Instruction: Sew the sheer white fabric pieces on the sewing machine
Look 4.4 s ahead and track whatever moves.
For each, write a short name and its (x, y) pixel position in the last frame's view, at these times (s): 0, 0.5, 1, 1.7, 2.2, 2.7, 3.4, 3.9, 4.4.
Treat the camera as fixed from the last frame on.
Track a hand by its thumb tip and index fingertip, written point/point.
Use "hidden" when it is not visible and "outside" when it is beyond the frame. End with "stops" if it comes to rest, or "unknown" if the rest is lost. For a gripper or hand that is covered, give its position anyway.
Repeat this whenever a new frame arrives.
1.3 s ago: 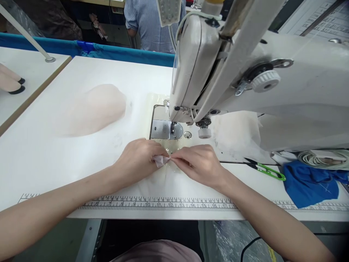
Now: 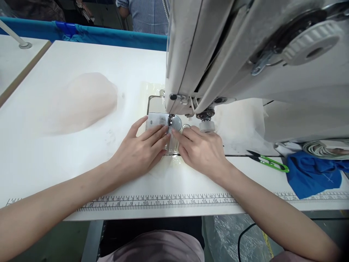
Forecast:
sheer white fabric piece: (171, 141) (171, 139) (171, 138) (166, 132) (167, 130) (169, 137) (168, 131) (168, 129) (168, 128)
left hand: (164, 148)/(174, 137) (165, 146)/(173, 134) (166, 144)/(173, 132) (148, 140)/(156, 148) (170, 135)/(166, 138) (163, 148)/(172, 142) (163, 139)/(173, 130) (165, 150)/(171, 139) (164, 146)/(170, 135)
right hand: (183, 138)/(174, 131) (183, 138)/(173, 130) (184, 136)/(175, 129) (177, 144)/(169, 141) (180, 129)/(174, 127) (181, 142)/(176, 147) (184, 133)/(176, 135) (175, 143)/(172, 138) (174, 141)/(171, 134)

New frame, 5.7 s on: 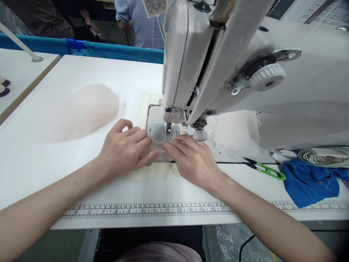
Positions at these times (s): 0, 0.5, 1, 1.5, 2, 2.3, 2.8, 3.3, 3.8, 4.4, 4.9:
sheer white fabric piece: (162, 133) (165, 133) (168, 135) (168, 135) (169, 135) (168, 135) (169, 134) (168, 133) (168, 134) (167, 133) (164, 130)
left hand: (159, 148)/(153, 142) (154, 141)/(166, 137) (158, 149)/(169, 140) (159, 150)/(170, 140) (158, 149)/(169, 137) (158, 149)/(168, 139) (159, 149)/(168, 137) (159, 148)/(169, 139) (161, 148)/(169, 139) (160, 143)/(167, 135) (161, 140)/(167, 129)
right hand: (180, 146)/(168, 145) (180, 149)/(169, 143) (173, 142)/(173, 131) (174, 141)/(173, 132) (171, 152)/(170, 143) (178, 144)/(173, 150) (178, 144)/(173, 151) (179, 144)/(173, 150) (174, 149)/(172, 146) (180, 149)/(172, 143) (180, 144)/(171, 136)

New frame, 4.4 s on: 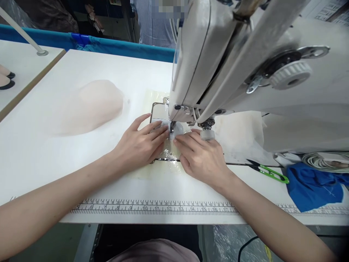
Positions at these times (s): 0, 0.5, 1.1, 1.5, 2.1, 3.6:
sheer white fabric piece: (171, 131) (168, 128) (172, 135) (158, 164) (154, 163) (157, 183)
left hand: (163, 141)/(171, 133) (164, 138)/(171, 128) (164, 146)/(174, 138) (158, 145)/(146, 163) (147, 134)/(116, 143) (163, 170)/(146, 178)
right hand: (184, 148)/(175, 142) (183, 143)/(174, 135) (178, 152)/(170, 150) (176, 170)/(170, 147) (180, 155)/(179, 152) (177, 164)/(175, 156)

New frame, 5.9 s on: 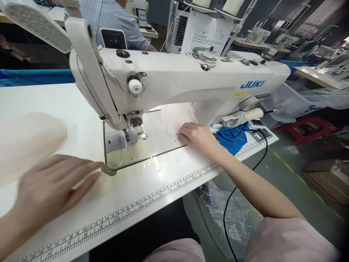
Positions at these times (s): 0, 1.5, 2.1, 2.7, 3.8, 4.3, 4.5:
sheer white fabric piece: (176, 125) (146, 190) (123, 175) (121, 169) (122, 171) (124, 173) (123, 173)
right hand: (184, 133)/(181, 136) (131, 161)/(146, 178) (129, 162)/(131, 161) (126, 153)/(124, 151) (126, 152)/(126, 152) (125, 155)/(124, 158) (125, 155)/(124, 157)

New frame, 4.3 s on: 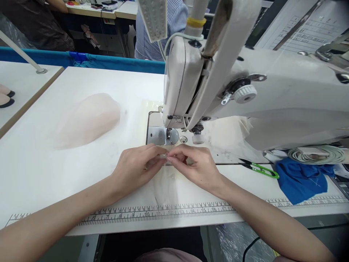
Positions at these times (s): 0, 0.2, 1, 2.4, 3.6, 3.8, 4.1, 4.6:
left hand: (162, 157)/(166, 156) (163, 158)/(170, 156) (162, 157)/(170, 156) (165, 158)/(158, 162) (165, 157)/(161, 158) (165, 157)/(162, 158) (166, 158)/(161, 160) (164, 160)/(169, 154)
right hand: (169, 157)/(168, 160) (169, 157)/(168, 159) (169, 159)/(167, 155) (169, 161)/(166, 160) (171, 158)/(168, 156) (171, 160)/(169, 157) (171, 160)/(168, 158) (174, 167)/(167, 172)

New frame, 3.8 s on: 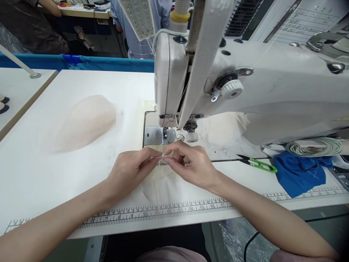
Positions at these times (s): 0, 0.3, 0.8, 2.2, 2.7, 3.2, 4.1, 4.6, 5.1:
sheer white fabric piece: (161, 175) (160, 176) (158, 176) (168, 154) (167, 151) (168, 151) (169, 148) stops
left hand: (161, 156)/(158, 157) (161, 157)/(157, 159) (160, 159)/(165, 154) (163, 156)/(167, 145) stops
right hand: (168, 159)/(165, 156) (168, 159)/(165, 157) (170, 166)/(163, 171) (172, 146)/(170, 141) (172, 143)/(171, 137) (173, 143)/(171, 137) (176, 143)/(171, 133) (176, 142)/(175, 137) (179, 144)/(176, 143)

